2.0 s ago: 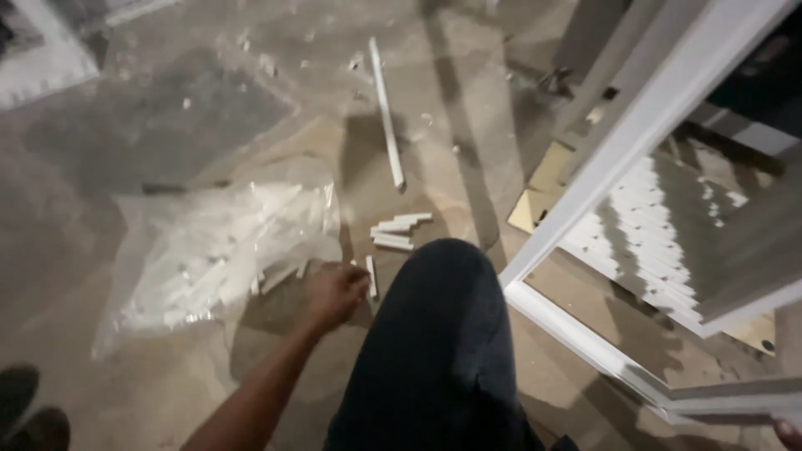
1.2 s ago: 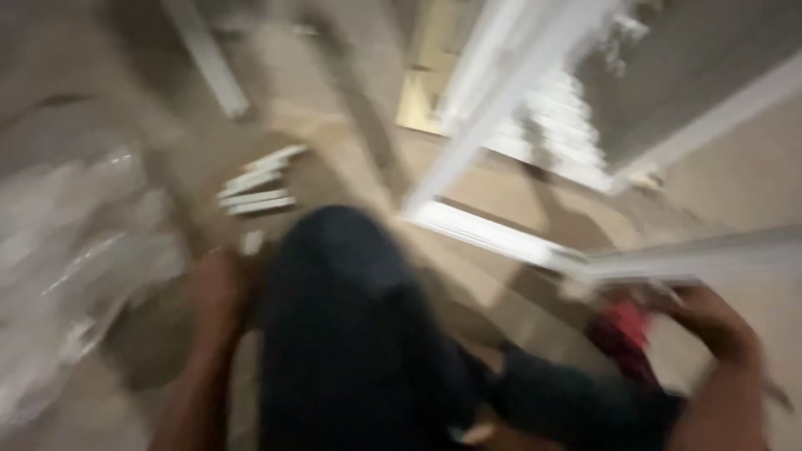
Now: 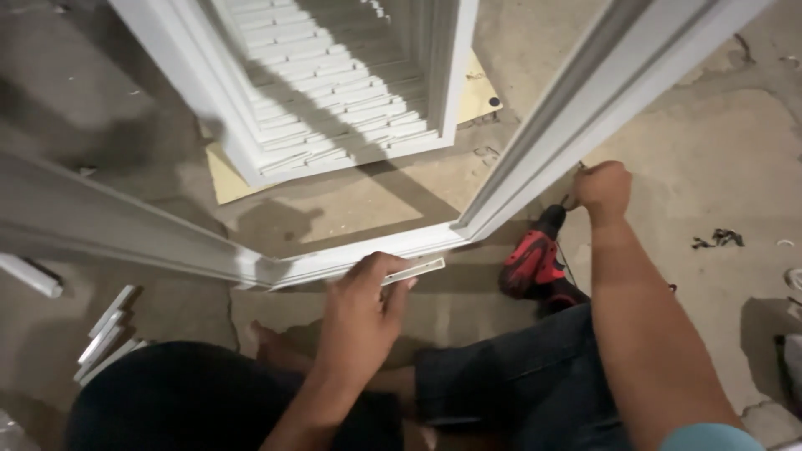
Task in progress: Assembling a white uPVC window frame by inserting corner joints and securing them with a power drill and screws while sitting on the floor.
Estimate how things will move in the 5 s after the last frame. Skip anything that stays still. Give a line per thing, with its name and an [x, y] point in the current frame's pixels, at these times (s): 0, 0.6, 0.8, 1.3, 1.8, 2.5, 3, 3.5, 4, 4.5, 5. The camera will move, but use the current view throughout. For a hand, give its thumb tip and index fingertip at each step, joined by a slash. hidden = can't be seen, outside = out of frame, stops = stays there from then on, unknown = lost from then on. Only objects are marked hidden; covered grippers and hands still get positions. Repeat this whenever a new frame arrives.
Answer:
short white plastic strip: [414, 271] [391, 297] [401, 301] [419, 302] [427, 321] [412, 293] [404, 288] [416, 297] [426, 300] [428, 294] [410, 306]
red and black cordless drill: [535, 262] [535, 262] [535, 262] [535, 262] [535, 262] [543, 262] [549, 218] outside [570, 402] [556, 396] [564, 394]
small black screw: [583, 167] hidden hidden hidden hidden hidden hidden hidden hidden [431, 310] [434, 311]
left hand: [408, 279]/[399, 266] [396, 306]/[400, 269] [393, 306]/[396, 286] [419, 313]/[411, 295] [442, 331]/[434, 315] [411, 302]/[407, 296] [404, 298]/[402, 291] [419, 308]/[416, 289] [430, 310]/[431, 296] [426, 305]/[437, 293] [419, 303]/[423, 291]
right hand: [589, 171]/[592, 174] [603, 227]/[605, 216] [485, 293]/[476, 282] [453, 302]/[449, 301] [444, 304]/[453, 291] [531, 294]/[567, 235] [542, 264]/[594, 201] [801, 421]/[782, 362] outside/[532, 411] outside/[532, 401] outside/[533, 407]

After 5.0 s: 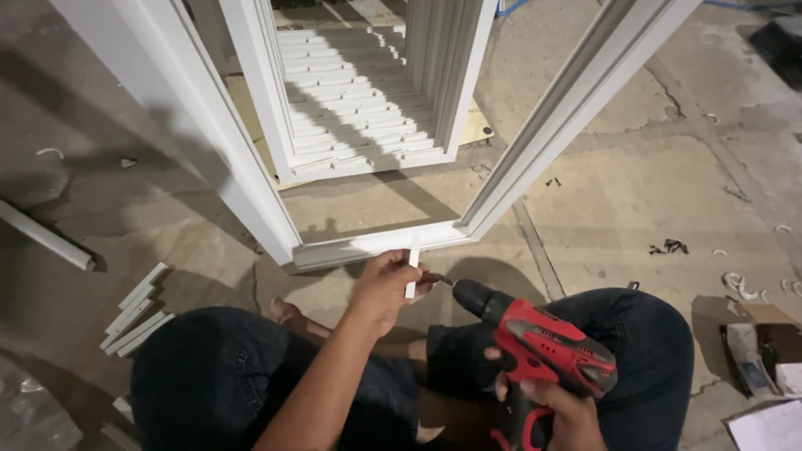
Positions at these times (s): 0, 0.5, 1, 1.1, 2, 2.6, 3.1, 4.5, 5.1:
short white plastic strip: [412, 269] [405, 278] [410, 274] [411, 273] [415, 276] [407, 261] [407, 267] [435, 269] [440, 234]
red and black cordless drill: [543, 347] [536, 342] [531, 344] [532, 344] [534, 348] [541, 350] [550, 350] [536, 349] [505, 220]
small black screw: [432, 278] [429, 284] [425, 290] [425, 290] [422, 299] [428, 288] [431, 266] [433, 277] hidden
left hand: [420, 270]/[423, 262] [412, 281]/[414, 278] [415, 284]/[416, 271] [416, 284]/[417, 271] [415, 294]/[422, 288] [419, 276]/[422, 265] [405, 258]/[411, 259] [430, 296]/[422, 265] [444, 249]/[443, 242]
right hand: [528, 383]/[515, 346] [524, 377]/[500, 353] [522, 382]/[501, 348] [521, 383]/[502, 347] [526, 399]/[503, 350] [533, 399]/[515, 340] [534, 391]/[523, 337] [507, 395]/[506, 360] [489, 243]/[489, 240]

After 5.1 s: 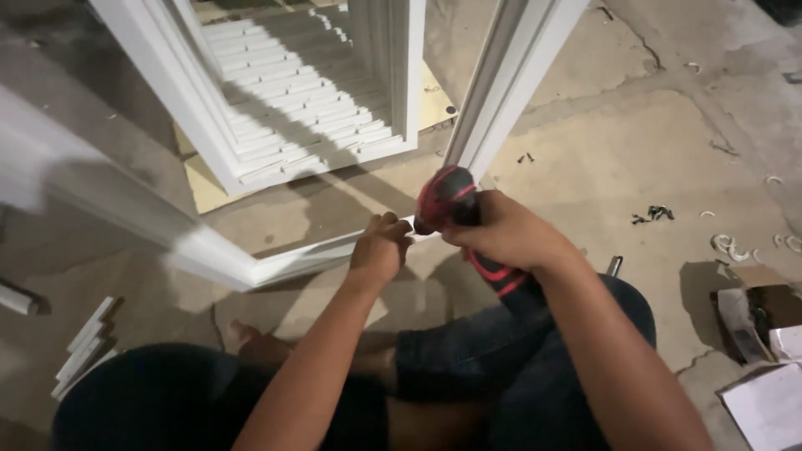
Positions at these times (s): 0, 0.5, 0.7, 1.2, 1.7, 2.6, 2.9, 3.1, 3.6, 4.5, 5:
short white plastic strip: [406, 225] [408, 235] [406, 234] [413, 237] [420, 238] [419, 237] [419, 242] [427, 252] [428, 256] [430, 260] [424, 252]
red and black cordless drill: [461, 215] [456, 214] [451, 209] [450, 206] [454, 204] [457, 211] [458, 216] [463, 229] [460, 234] [458, 235] [472, 227]
left hand: [411, 241]/[410, 233] [403, 240]/[408, 233] [401, 238]/[405, 232] [398, 242]/[403, 232] [411, 242]/[417, 230] [414, 241]/[420, 229] [416, 248]/[422, 237] [423, 255]/[426, 252] [422, 265]/[432, 251] [427, 259]/[425, 251] [423, 258]/[423, 249]
right hand: [451, 238]/[451, 234] [439, 229]/[436, 228] [437, 226]/[436, 227] [436, 224]/[452, 228] [445, 227]/[462, 220] [446, 226]/[461, 228] [450, 235]/[470, 231] [455, 246]/[476, 238] [452, 252]/[469, 245] [455, 254]/[453, 237] [463, 251]/[468, 237]

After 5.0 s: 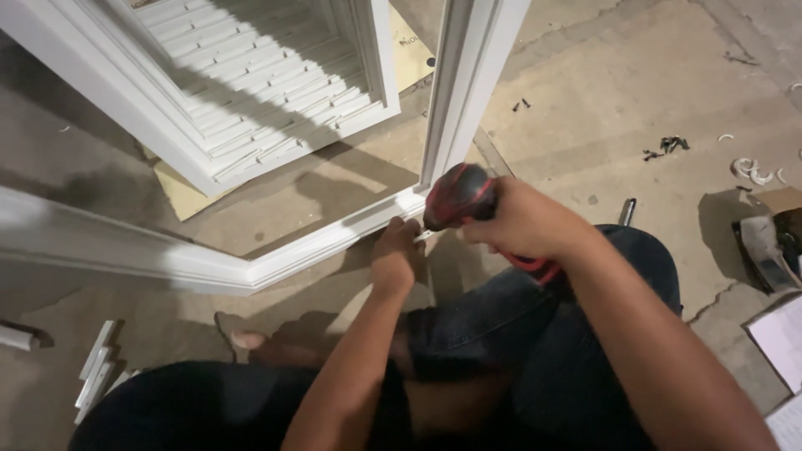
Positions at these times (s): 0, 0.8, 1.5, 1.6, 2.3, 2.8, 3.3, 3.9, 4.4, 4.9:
short white plastic strip: [421, 234] [408, 208] [410, 210] [411, 209] [403, 211] [403, 210] [401, 206] [407, 213] stops
red and black cordless drill: [471, 207] [528, 191] [529, 187] [529, 186] [503, 197] [471, 189] [456, 185] [444, 179] [437, 184] [440, 185]
small black screw: hidden [440, 200] [445, 195] [446, 193] [414, 200] [396, 201] [391, 199] hidden hidden hidden
left hand: [421, 241]/[419, 231] [383, 227]/[396, 209] [388, 222]/[395, 209] [387, 224]/[395, 208] [396, 217]/[396, 209] [400, 215]/[399, 208] [399, 215]/[400, 204] [407, 220]/[406, 207] [412, 220]/[407, 207] [414, 226]/[409, 212]
right hand: [464, 235]/[467, 217] [515, 218]/[507, 202] [513, 217]/[503, 202] [513, 215]/[504, 202] [491, 230]/[487, 214] [456, 216]/[458, 209] [443, 208]/[449, 202] [428, 205]/[429, 190] [431, 210]/[454, 200] [434, 213]/[449, 204]

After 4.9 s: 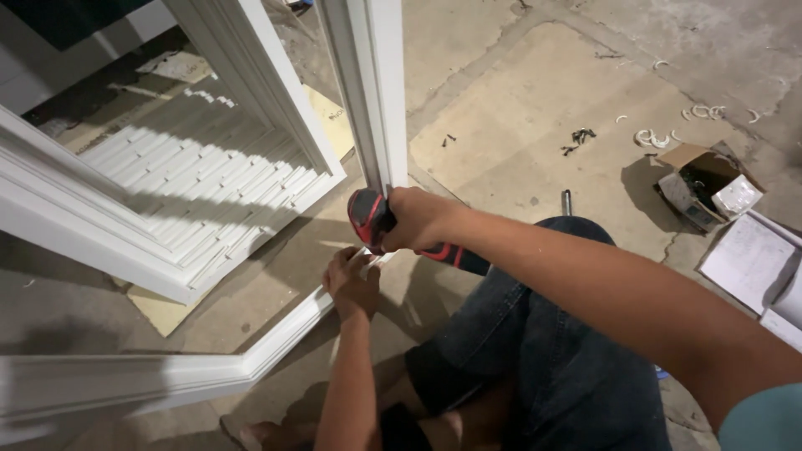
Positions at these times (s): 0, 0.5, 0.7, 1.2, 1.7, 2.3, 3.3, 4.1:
right hand: [384, 250]/[396, 238] [386, 247]/[389, 230] [388, 249]/[393, 228] [385, 249]/[385, 235] [388, 250]/[383, 240] [380, 260]/[385, 246] [365, 258]/[376, 235] [366, 254]/[378, 243]

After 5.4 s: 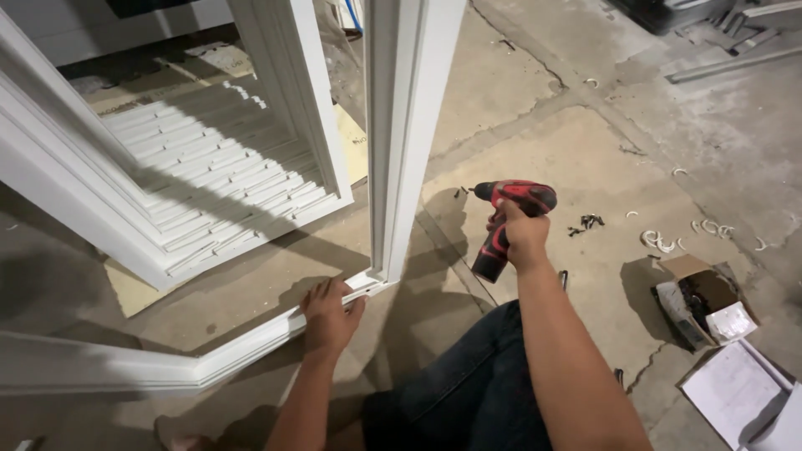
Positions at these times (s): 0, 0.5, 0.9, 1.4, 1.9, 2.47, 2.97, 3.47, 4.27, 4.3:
red and black cordless drill: [514, 210] [514, 209] [511, 212] [516, 212] [523, 213] [585, 260] [509, 395] [511, 403] hidden hidden
small black screw: [465, 190] [465, 190] [465, 190] [465, 190] [477, 199] [494, 228] [369, 370] [365, 378] [355, 372] [349, 377]
left hand: [362, 299]/[349, 292] [360, 298]/[348, 289] [352, 301]/[339, 288] [360, 303]/[344, 288] [361, 302]/[344, 286] [393, 293]/[395, 296] [351, 348]/[375, 335] [360, 351]/[366, 344] [346, 349]/[359, 349] [342, 355]/[355, 355]
right hand: [500, 201]/[501, 202] [500, 199]/[501, 201] [496, 202]/[498, 204] [502, 205]/[503, 205] [507, 206]/[509, 203] [561, 265]/[562, 249] [500, 420]/[491, 382] [493, 432]/[488, 390] unknown

